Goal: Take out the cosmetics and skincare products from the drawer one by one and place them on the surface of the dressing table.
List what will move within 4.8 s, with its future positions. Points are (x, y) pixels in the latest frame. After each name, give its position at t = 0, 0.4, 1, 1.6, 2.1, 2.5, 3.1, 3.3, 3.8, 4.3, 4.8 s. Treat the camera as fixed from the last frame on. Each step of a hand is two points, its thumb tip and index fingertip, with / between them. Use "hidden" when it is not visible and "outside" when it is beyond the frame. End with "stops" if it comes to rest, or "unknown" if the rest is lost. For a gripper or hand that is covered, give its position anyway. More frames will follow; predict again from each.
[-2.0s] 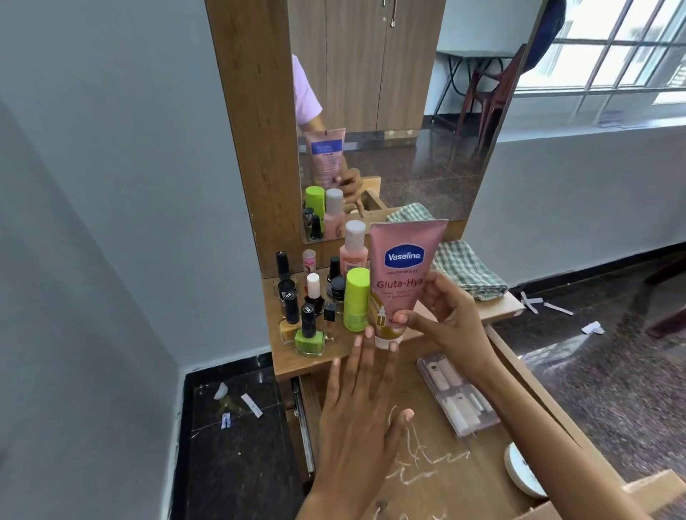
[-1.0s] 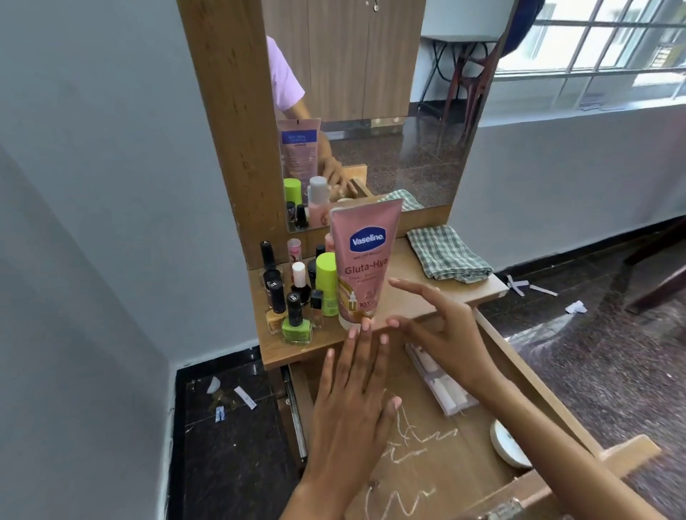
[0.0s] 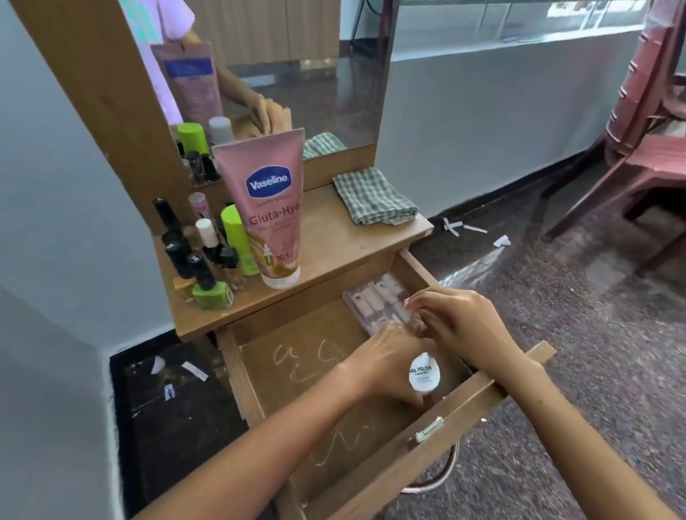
small round white jar: (422, 374) (337, 312) (332, 255) (312, 253) stops
clear plastic press-on nail box: (379, 303) (379, 303) (379, 303) (379, 303) (382, 314) (380, 305) (382, 300) (402, 292) (359, 176) (331, 202) (334, 197)
left hand: (428, 393)/(423, 361) (356, 331)/(339, 295) (345, 309)/(342, 262) (366, 328)/(336, 269) (371, 358)/(374, 315) (393, 359)/(388, 308) (386, 324)/(394, 308) (394, 328)/(410, 299) (379, 235)/(364, 183) (362, 243)/(331, 199) (370, 244)/(338, 196)
right hand: (421, 313)/(408, 309) (355, 316)/(346, 296) (347, 275)/(332, 247) (355, 258)/(337, 232) (407, 340)/(373, 304) (407, 327)/(389, 313) (407, 305)/(397, 294) (429, 300)/(414, 290) (387, 193)/(377, 180) (351, 221)/(343, 211) (375, 216)/(377, 191)

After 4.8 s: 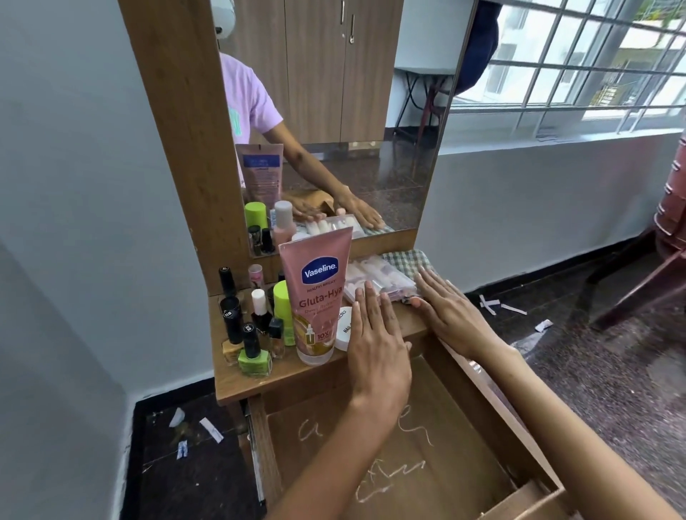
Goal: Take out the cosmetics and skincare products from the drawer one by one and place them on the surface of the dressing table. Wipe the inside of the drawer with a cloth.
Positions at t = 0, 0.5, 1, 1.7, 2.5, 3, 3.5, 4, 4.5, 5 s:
green checkered cloth: (412, 264) (412, 264) (431, 271) (449, 291) (449, 437) (390, 458) (363, 452) (341, 460) (320, 480) (368, 437)
left hand: (407, 325)/(380, 278) (418, 318)/(405, 274) (412, 315)/(406, 277) (412, 312)/(408, 278) outside/(288, 458) outside/(288, 456) outside/(291, 457) outside/(294, 452) outside/(292, 468) outside/(290, 468)
right hand: (414, 299)/(415, 271) (419, 300)/(416, 275) (424, 304)/(422, 281) (452, 324)/(430, 294) (457, 406)/(442, 388) (403, 416)/(389, 400) (375, 489)/(353, 426) (350, 494)/(334, 422) (330, 497)/(305, 460) (368, 455)/(352, 408)

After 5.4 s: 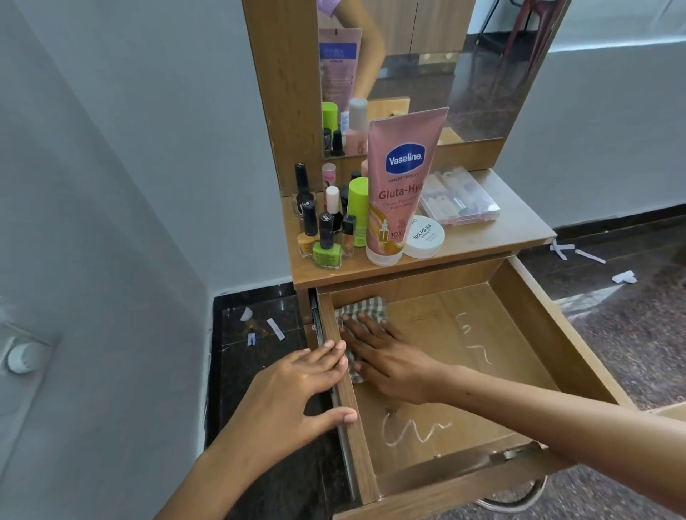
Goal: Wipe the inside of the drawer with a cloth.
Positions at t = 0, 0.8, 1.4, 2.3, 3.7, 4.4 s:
green checkered cloth: (362, 332) (366, 346) (464, 324) (443, 334) (486, 313) (394, 346)
left hand: (367, 415)/(356, 349) (361, 393)/(352, 309) (362, 393)/(354, 310) (361, 393)/(354, 305) (365, 389)/(355, 304) (364, 392)/(354, 310)
right hand: (351, 360)/(340, 325) (353, 362)/(342, 323) (459, 327)/(447, 295) (427, 365)/(414, 326) (437, 317)/(469, 288) (392, 356)/(373, 329)

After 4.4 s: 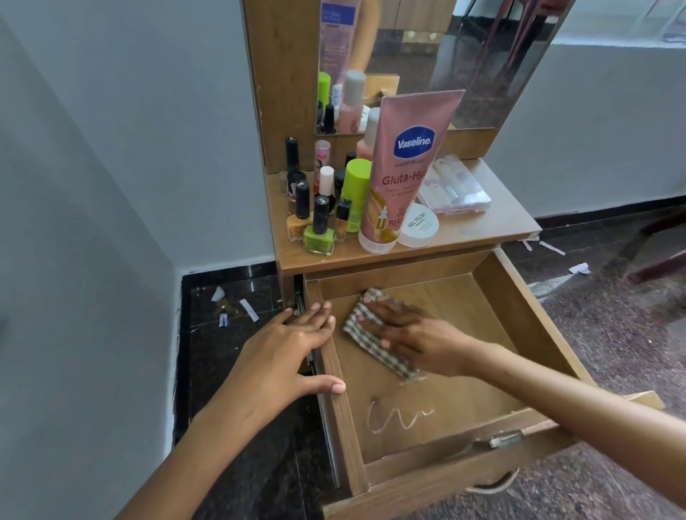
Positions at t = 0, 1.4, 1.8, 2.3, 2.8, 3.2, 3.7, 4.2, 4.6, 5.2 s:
green checkered cloth: (382, 332) (412, 394) (411, 400) (407, 394) (388, 391) (395, 387) (415, 379) (446, 371) (440, 369) (447, 361)
right hand: (381, 343)/(361, 315) (424, 414)/(386, 418) (424, 401)/(383, 388) (418, 399)/(382, 395) (402, 406)/(366, 382) (406, 399)/(367, 389) (419, 400)/(387, 367) (454, 396)/(418, 354) (448, 390)/(413, 345) (383, 388)/(417, 336)

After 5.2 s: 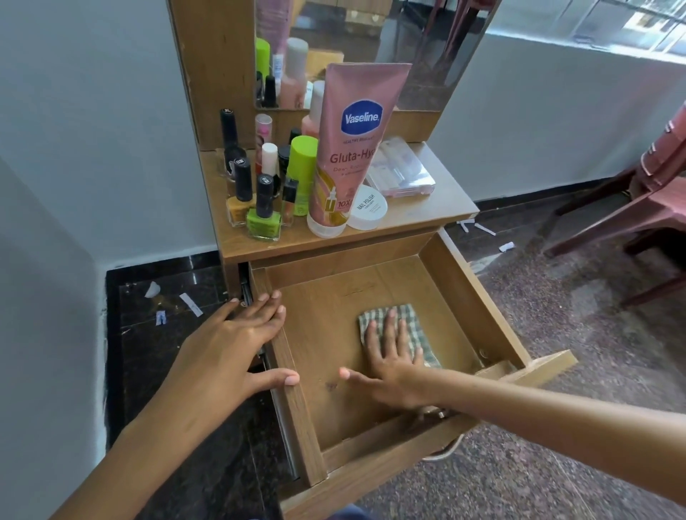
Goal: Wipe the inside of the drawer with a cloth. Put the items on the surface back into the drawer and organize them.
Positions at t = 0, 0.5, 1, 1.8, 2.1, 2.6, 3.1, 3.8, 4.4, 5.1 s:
green checkered cloth: (398, 341) (409, 341) (434, 322) (436, 333) (435, 332) (428, 302) (418, 297) (417, 304) (468, 189) (423, 156)
left hand: (312, 368)/(296, 280) (309, 380)/(295, 293) (314, 367)/(294, 290) (307, 385)/(288, 296) (308, 376)/(281, 305) (311, 371)/(286, 321) (300, 385)/(288, 292) (307, 373)/(291, 288) (447, 265)/(441, 207) (443, 229)/(418, 170)
right hand: (338, 374)/(369, 320) (360, 369)/(383, 319) (387, 356)/(407, 304) (403, 347)/(417, 306) (414, 340)/(422, 306) (402, 308)/(409, 273) (423, 307)/(409, 276) (425, 307)/(423, 310) (479, 188)/(468, 163) (432, 157)/(423, 156)

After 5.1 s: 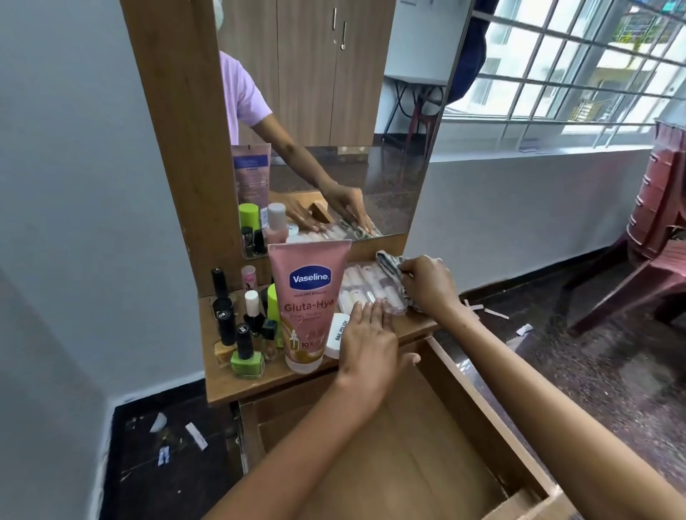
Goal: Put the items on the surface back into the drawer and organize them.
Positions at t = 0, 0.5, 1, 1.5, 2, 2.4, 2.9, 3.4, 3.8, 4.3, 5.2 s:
pink Vaseline lotion tube: (308, 306) (308, 306) (308, 306) (303, 308) (301, 302) (295, 301) stops
clear plastic press-on nail box: (371, 289) (371, 289) (371, 289) (371, 289) (363, 291) (360, 302) (369, 314) (417, 371) (409, 418) (391, 411) (406, 433)
green checkered cloth: (397, 273) (412, 282) stops
left hand: (422, 344)/(390, 291) (420, 352)/(390, 293) (369, 412)/(367, 354) (331, 409)/(329, 353) (336, 402)/(328, 347) (336, 401)/(327, 342) (336, 404)/(327, 345) (339, 407)/(337, 354) (384, 459)/(386, 406) (387, 466)/(393, 423) (309, 505)/(306, 458)
right hand: (405, 274)/(398, 273) (381, 282)/(396, 265) (376, 329)/(360, 299) (342, 350)/(331, 325) (362, 342)/(360, 298) (367, 350)/(370, 300) (388, 339)/(379, 324) (460, 394)/(441, 373) (419, 429)/(413, 421) (396, 458)/(395, 423) (333, 367)/(329, 324)

